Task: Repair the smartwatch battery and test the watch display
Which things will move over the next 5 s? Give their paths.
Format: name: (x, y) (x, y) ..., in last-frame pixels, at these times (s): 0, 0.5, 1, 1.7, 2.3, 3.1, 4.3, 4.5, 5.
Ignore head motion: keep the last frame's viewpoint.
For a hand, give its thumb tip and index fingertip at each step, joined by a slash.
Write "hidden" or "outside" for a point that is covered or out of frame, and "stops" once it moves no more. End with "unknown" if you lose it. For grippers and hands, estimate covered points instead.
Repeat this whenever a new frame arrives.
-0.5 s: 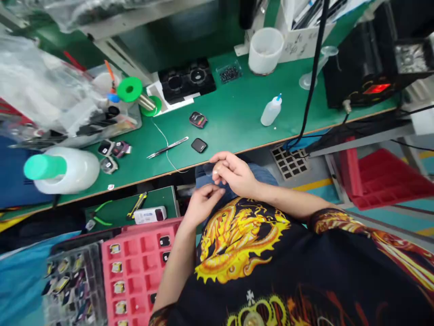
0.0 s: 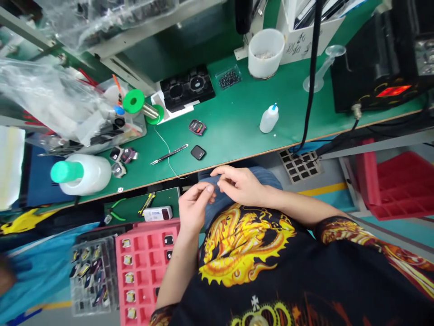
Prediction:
purple smartwatch body: (197, 128) (197, 128) (198, 128) (190, 118) (195, 116) (182, 121) (177, 150) (177, 168) (203, 204)
purple watch back cover: hidden hidden hidden hidden hidden (182, 119) (176, 150) (177, 168) (203, 204)
small clear plastic film: (216, 182) (218, 155) (220, 130) hidden hidden hidden (221, 131) stops
left hand: (212, 188)/(213, 189) (196, 161)/(191, 157) (204, 133)/(195, 124) (200, 133)/(189, 109) (204, 132)/(193, 105) (169, 111)/(197, 121) (170, 151)/(174, 140) (172, 165)/(184, 159) (206, 208)/(206, 187)
right hand: (220, 183)/(212, 178) (220, 137)/(215, 135) (220, 128)/(217, 121) (199, 122)/(192, 110) (204, 116)/(197, 108) (200, 123)/(197, 102) (169, 159)/(167, 138) (178, 187)/(170, 157) (205, 223)/(200, 200)

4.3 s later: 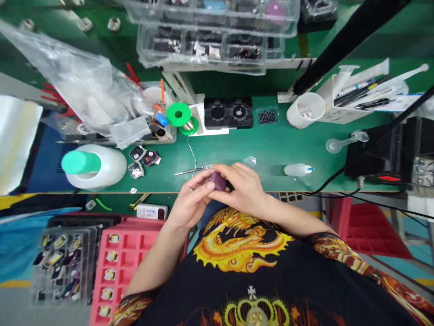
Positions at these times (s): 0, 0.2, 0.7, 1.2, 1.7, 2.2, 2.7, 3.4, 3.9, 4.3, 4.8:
purple smartwatch body: (218, 181) (213, 197) (227, 235) (233, 259) (234, 265) (234, 265) hidden hidden hidden (230, 267) (235, 275)
purple watch back cover: (218, 181) (214, 197) (228, 232) (233, 255) (234, 262) (235, 262) hidden hidden hidden (229, 262) (231, 266)
left hand: (215, 183)/(216, 170) (212, 194)/(219, 187) (232, 238)/(230, 215) (239, 264)/(241, 243) (241, 272)/(244, 255) (241, 274)/(243, 264) (241, 270)/(244, 262) (239, 267)/(242, 264) (238, 266)/(241, 256) (232, 262)/(231, 246) (233, 268)/(232, 251)
right hand: (209, 188)/(213, 168) (212, 215)/(213, 187) (227, 249)/(226, 228) (236, 282)/(233, 250) (237, 291)/(234, 259) (234, 291)/(237, 261) (227, 288)/(236, 261) (225, 279)/(235, 264) (228, 281)/(239, 266) (258, 265)/(261, 241) (249, 218)/(261, 245)

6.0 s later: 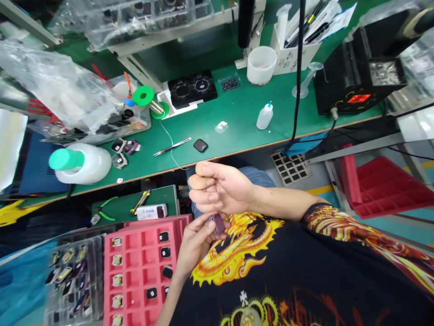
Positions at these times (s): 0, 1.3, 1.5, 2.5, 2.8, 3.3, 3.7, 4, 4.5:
purple smartwatch body: (217, 224) (212, 220) (211, 220) (211, 220) (215, 223) (216, 223) (218, 225) (217, 225) (210, 218)
left hand: (217, 221)/(220, 213) (215, 225)/(214, 211) (216, 225)/(215, 210) (220, 227)/(214, 210) (217, 225)/(214, 209) (218, 224)/(219, 211) (220, 225)/(221, 214) (218, 223)/(221, 214) (217, 226)/(207, 206)
right hand: (196, 172)/(213, 178) (214, 213)/(207, 216) (215, 211)/(210, 219) (215, 218)/(211, 209) (218, 238)/(212, 219) (217, 240)/(222, 222) (218, 241)/(221, 223) (218, 241)/(228, 224) (217, 236)/(215, 215)

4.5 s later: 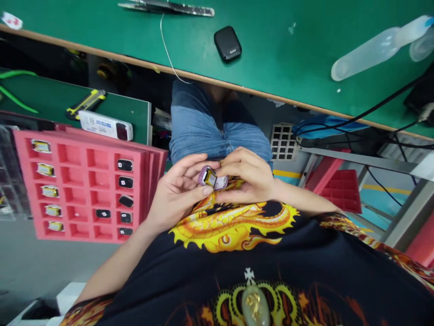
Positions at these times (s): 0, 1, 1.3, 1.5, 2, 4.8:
purple smartwatch body: (208, 177) (207, 173) (204, 172) (203, 170) (197, 167) (198, 166)
purple watch back cover: (220, 183) (225, 176) (223, 178) (226, 175) (250, 161) (327, 197)
left hand: (214, 190)/(208, 160) (216, 188)/(205, 160) (212, 183)/(201, 159) (209, 182)/(200, 158) (202, 177)/(193, 155) (199, 175)/(196, 153)
right hand: (214, 204)/(219, 177) (215, 193)/(223, 171) (215, 189)/(223, 176) (218, 187)/(227, 174) (236, 177)/(253, 155) (308, 212)/(271, 176)

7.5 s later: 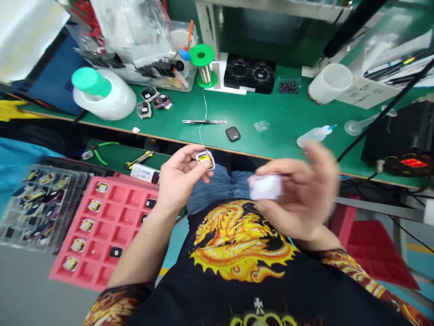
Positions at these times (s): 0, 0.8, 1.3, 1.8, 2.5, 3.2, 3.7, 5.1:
purple smartwatch body: (205, 160) (211, 173) (207, 176) (205, 180) (207, 181) (209, 177) stops
purple watch back cover: (265, 187) (220, 195) (218, 197) stops
left hand: (212, 164)/(205, 148) (210, 176)/(213, 158) (203, 173)/(205, 161) (200, 175)/(205, 164) (201, 176)/(205, 166) (207, 179)/(208, 165) (213, 180)/(209, 164) (208, 181)/(211, 163)
right hand: (248, 200)/(268, 146) (218, 206)/(215, 172) (216, 207)/(210, 177) (216, 206)/(206, 182) (216, 206)/(208, 181) (217, 206)/(211, 179) (216, 206)/(213, 174) (216, 205)/(209, 178)

